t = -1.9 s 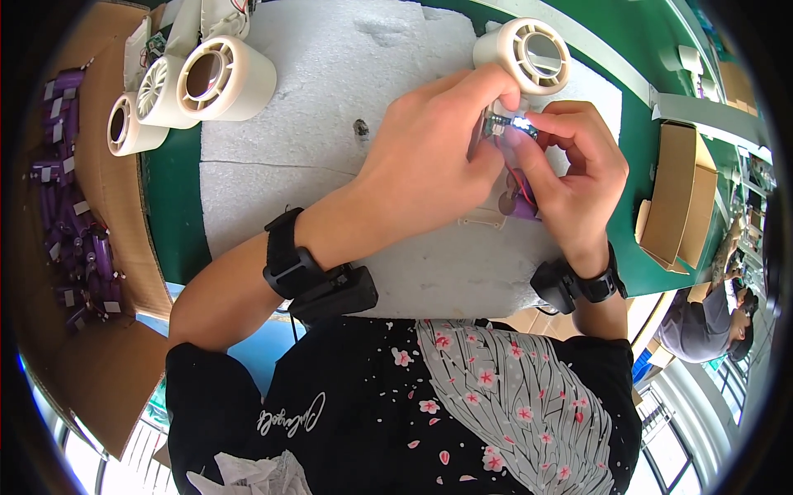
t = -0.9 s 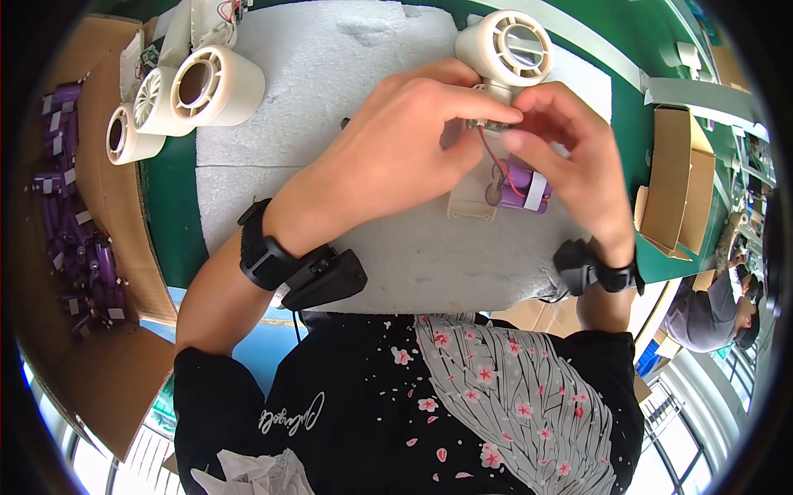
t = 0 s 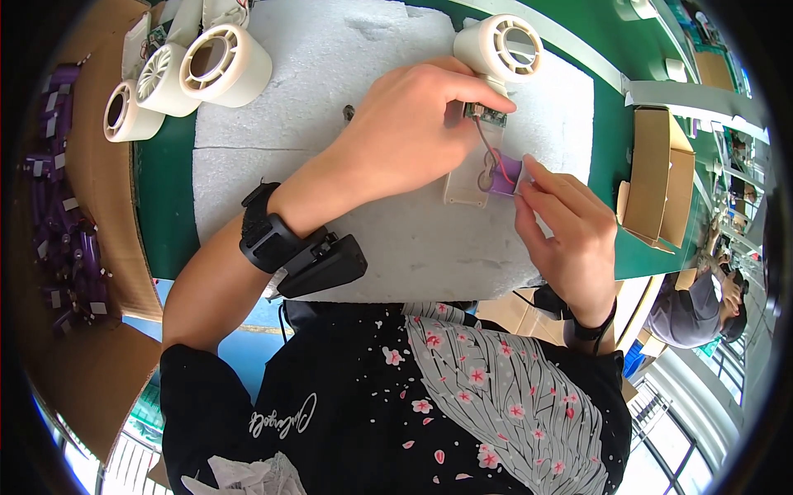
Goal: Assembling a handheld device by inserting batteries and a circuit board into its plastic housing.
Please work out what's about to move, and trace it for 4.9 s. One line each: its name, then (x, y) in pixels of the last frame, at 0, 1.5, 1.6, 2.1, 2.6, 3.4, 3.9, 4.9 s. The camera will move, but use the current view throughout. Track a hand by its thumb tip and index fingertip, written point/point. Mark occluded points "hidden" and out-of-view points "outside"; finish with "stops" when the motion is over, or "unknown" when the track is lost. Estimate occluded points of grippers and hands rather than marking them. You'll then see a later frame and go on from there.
white handheld fan housing: (491, 89) (486, 90) (485, 90) (489, 89) (490, 91) (488, 89) (471, 68) (465, 73)
small green circuit board: (484, 114) (482, 114) (481, 114) (485, 118) (491, 121) (485, 115) (470, 96) (468, 95)
left hand: (458, 120)/(505, 107) (460, 119)/(501, 105) (460, 120)/(503, 105) (472, 129)/(509, 107) (478, 135)/(514, 108) (458, 122)/(508, 106) (439, 108)/(490, 84) (447, 110)/(489, 79)
right hand: (525, 198)/(528, 186) (527, 196)/(531, 188) (527, 197)/(532, 189) (529, 200)/(534, 194) (648, 174)/(643, 173) (689, 171)/(697, 163) (498, 191)/(485, 131) (535, 238)/(494, 116)

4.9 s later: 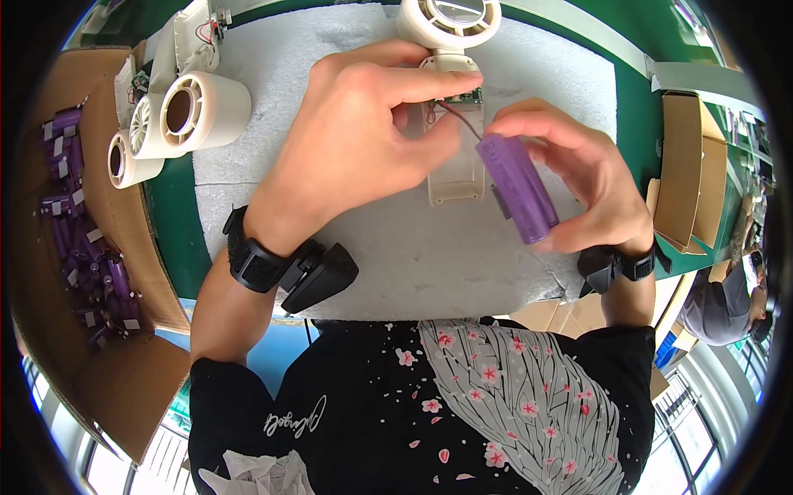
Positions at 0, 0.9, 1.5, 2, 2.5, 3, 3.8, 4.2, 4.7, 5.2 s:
white handheld fan housing: (452, 74) (453, 75) (455, 75) (454, 74) (454, 73) (457, 72) (441, 74) (458, 92) outside outside
purple battery pack: (517, 188) (502, 197) (462, 170) (458, 164) (460, 161) (461, 157) (446, 157) (460, 174) outside outside
left hand: (437, 117)/(479, 77) (427, 111)/(473, 80) (423, 109)/(472, 85) (410, 106)/(476, 82) (434, 104)/(475, 85) (437, 113)/(476, 84) (435, 161)/(460, 100) (440, 164)/(476, 101) (445, 116)/(459, 47) (435, 93)/(446, 72)
right hand: (542, 251)/(490, 118) (516, 259)/(509, 139) (476, 210)/(462, 143) (475, 213)/(463, 151) (473, 213)/(462, 160) (469, 203)/(478, 163) (449, 193)/(447, 114) (457, 206)/(455, 139) outside (634, 9)/(646, 2)

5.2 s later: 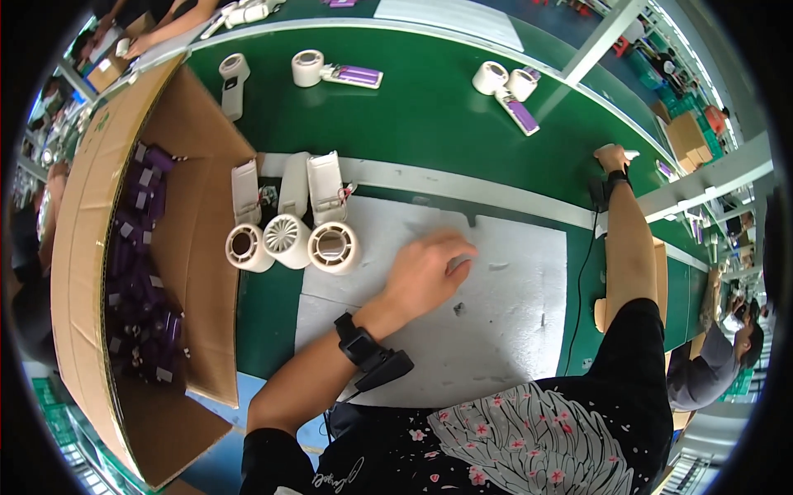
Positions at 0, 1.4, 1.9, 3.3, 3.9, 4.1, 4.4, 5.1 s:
second white handheld fan housing: (624, 156) (514, 298) (515, 276) (521, 278) (510, 270) stops
second purple battery pack: hidden hidden hidden (515, 330) (529, 275) (530, 279) (527, 299) (517, 312)
second small green circuit board: hidden (492, 304) (490, 284) hidden (482, 283) (480, 285) (481, 281) (486, 286)
left hand: (472, 267)/(481, 254) (273, 279)/(263, 264) (197, 283)/(180, 274) (495, 337)/(524, 340) (489, 308)/(497, 271) (485, 308)/(493, 271) (484, 301)/(499, 270) (487, 308)/(494, 288)
right hand: (613, 163)/(623, 151) (512, 285)/(525, 250) (519, 264)/(531, 227) (489, 319)/(508, 292) (506, 280)/(522, 263) (507, 281)/(523, 266) (506, 290)/(521, 278) (502, 308)/(503, 294)

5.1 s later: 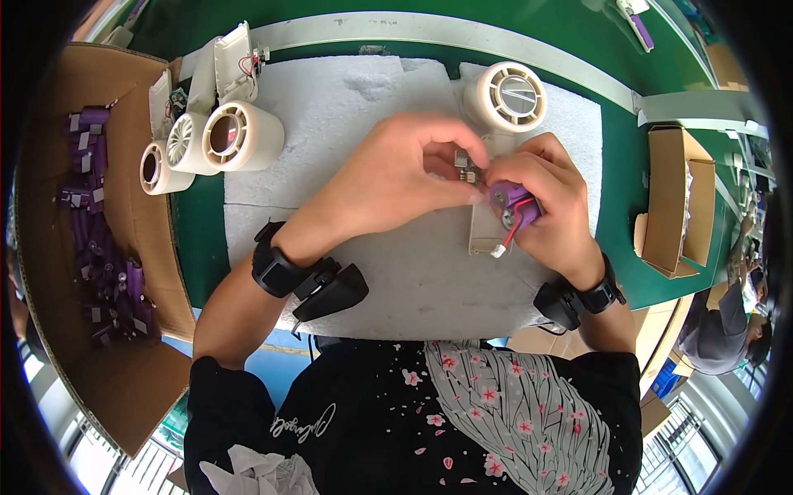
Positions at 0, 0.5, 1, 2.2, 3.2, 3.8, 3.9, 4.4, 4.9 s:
second purple battery pack: (515, 204) (519, 206) (520, 204) (538, 187) (553, 198) (549, 198) stops
second small green circuit board: (466, 166) (470, 164) (473, 170) (467, 153) (472, 158) (468, 157) (469, 158) (472, 147) (476, 145)
left hand: (469, 198)/(478, 168) (479, 192)/(480, 170) (472, 194)/(483, 170) (459, 176)/(487, 160) (485, 168)/(489, 163) (475, 182)/(491, 164) (475, 184)/(493, 162) (470, 182)/(485, 140) (469, 177)/(475, 139)
right hand: (495, 198)/(492, 178) (499, 200)/(493, 180) (489, 201)/(496, 181) (535, 157)/(515, 149) (504, 181)/(505, 162) (500, 181)/(494, 165) stops

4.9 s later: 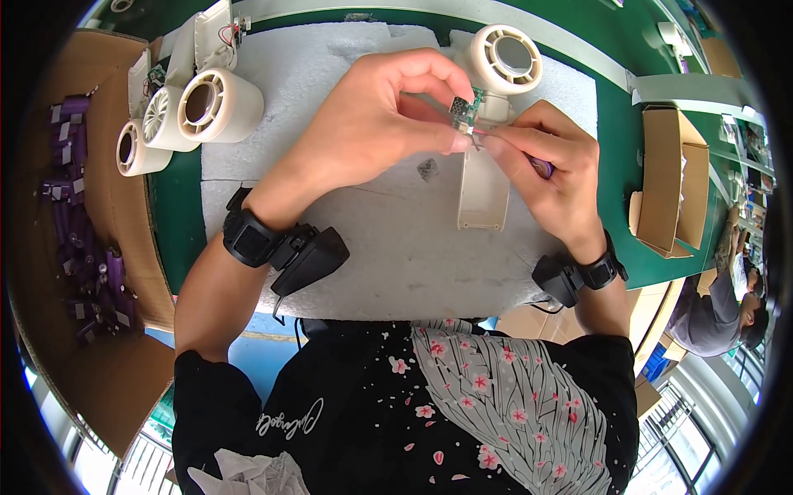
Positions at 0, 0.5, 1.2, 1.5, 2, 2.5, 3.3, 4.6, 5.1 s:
second small green circuit board: (467, 111) (484, 122) (487, 115) (493, 123) (496, 121) (497, 126) (496, 116) (491, 125) (491, 127)
left hand: (460, 145)/(466, 105) (455, 138)/(498, 104) (458, 130)/(483, 103) (452, 130)/(488, 103) (453, 130)/(484, 108) (454, 131)/(482, 115) (468, 146)/(489, 101) (467, 143)/(491, 111) (468, 145)/(484, 110)
right hand: (494, 147)/(487, 132) (494, 151)/(500, 134) (485, 137)/(501, 97) (484, 136)/(506, 103) (483, 136)/(501, 101) (484, 137)/(495, 103) (501, 126)/(512, 105) (501, 136)/(503, 112) (506, 134)/(507, 116)

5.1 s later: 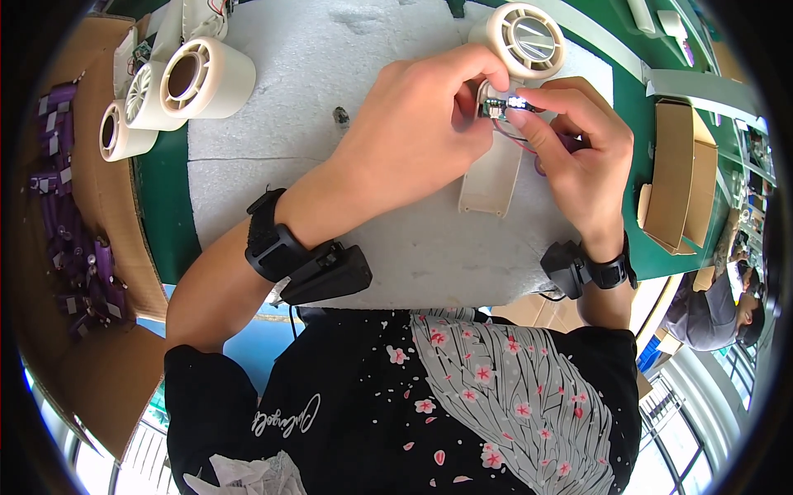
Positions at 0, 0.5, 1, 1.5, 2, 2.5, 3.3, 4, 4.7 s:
second white handheld fan housing: (507, 87) (508, 85) (507, 87) (510, 87) (509, 88) (486, 55) (478, 52) stops
second purple battery pack: (564, 146) (568, 149) (566, 150) (561, 146) (563, 166) (555, 128) (529, 103) stops
second small green circuit board: (506, 106) (506, 108) (504, 111) (505, 118) (505, 118) (482, 77) stops
left hand: (480, 124)/(499, 89) (476, 127)/(497, 94) (478, 128)/(501, 93) (473, 122)/(528, 102) (481, 121)/(532, 108) (459, 87)/(507, 66) (460, 87)/(501, 64) (467, 85)/(500, 53) (467, 89)/(501, 56)
right hand: (521, 115)/(523, 96) (517, 118)/(523, 98) (517, 121)/(524, 99) (513, 114)/(533, 97) (526, 190)/(529, 101) (550, 177)/(531, 68) (552, 124)/(554, 110) (554, 126)/(555, 107) (560, 122)/(559, 110)

